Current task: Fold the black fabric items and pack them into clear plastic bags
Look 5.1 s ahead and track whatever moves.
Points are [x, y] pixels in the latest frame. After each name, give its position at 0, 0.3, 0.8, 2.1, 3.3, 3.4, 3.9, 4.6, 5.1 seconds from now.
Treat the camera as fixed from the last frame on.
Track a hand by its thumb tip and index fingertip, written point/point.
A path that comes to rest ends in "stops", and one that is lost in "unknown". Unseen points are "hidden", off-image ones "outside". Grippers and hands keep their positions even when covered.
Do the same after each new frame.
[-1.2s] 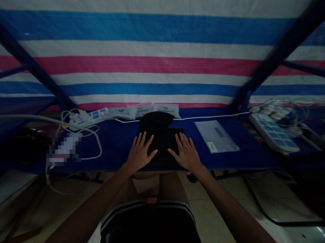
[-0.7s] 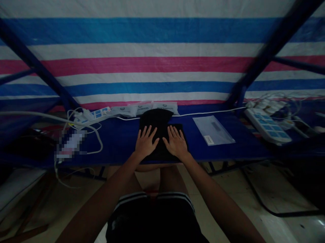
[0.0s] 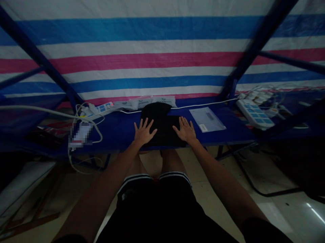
right hand: [174, 126]/[180, 118] [174, 126]/[180, 118] [177, 127]/[179, 120] [178, 128]/[179, 121] [178, 128]/[179, 121] [178, 128]/[179, 121] [178, 128]/[179, 122] [181, 125]/[180, 123] [182, 125]/[179, 124]

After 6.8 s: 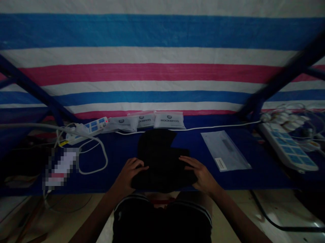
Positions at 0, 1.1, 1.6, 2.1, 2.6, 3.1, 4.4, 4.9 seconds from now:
black fabric balaclava: [162, 163] [161, 150] [160, 149] stops
left hand: [143, 180]/[151, 167] [139, 156]/[147, 146] [140, 142]/[141, 142] [142, 138]/[141, 142] [143, 133]/[142, 137] [141, 134]/[141, 135] [149, 144]/[153, 136] [157, 153]/[159, 142]
right hand: [188, 177]/[180, 172] [185, 157]/[177, 147] [180, 143]/[179, 145] [181, 140]/[182, 142] [179, 133]/[179, 135] [182, 137]/[183, 136] [180, 137]/[176, 133] [178, 138]/[176, 131]

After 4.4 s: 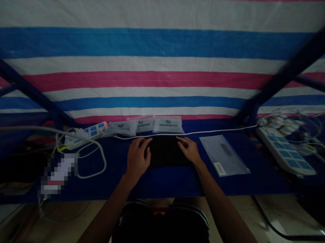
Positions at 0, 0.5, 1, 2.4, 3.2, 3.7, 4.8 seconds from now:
black fabric balaclava: [162, 151] [161, 152] [161, 152] [161, 152] [165, 157] [165, 159] [161, 163]
left hand: [148, 148]/[151, 140] [156, 157]/[158, 147] unknown
right hand: [178, 142]/[175, 137] [177, 142]/[175, 136] [161, 154]/[163, 140] [172, 153]/[179, 139] [188, 146]/[190, 162] [194, 145]/[187, 155] [192, 151]/[186, 151]

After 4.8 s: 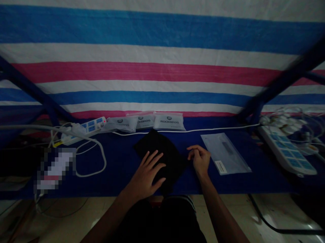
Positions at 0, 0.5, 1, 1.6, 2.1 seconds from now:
left hand: [163, 180]/[167, 168] [153, 197]/[166, 183] [145, 178]/[157, 175] [146, 171]/[152, 166] [146, 168]/[151, 164]
right hand: [193, 149]/[187, 149] [182, 156]/[177, 152] [174, 193]/[169, 165] [180, 189]/[169, 171] [176, 179]/[168, 176]

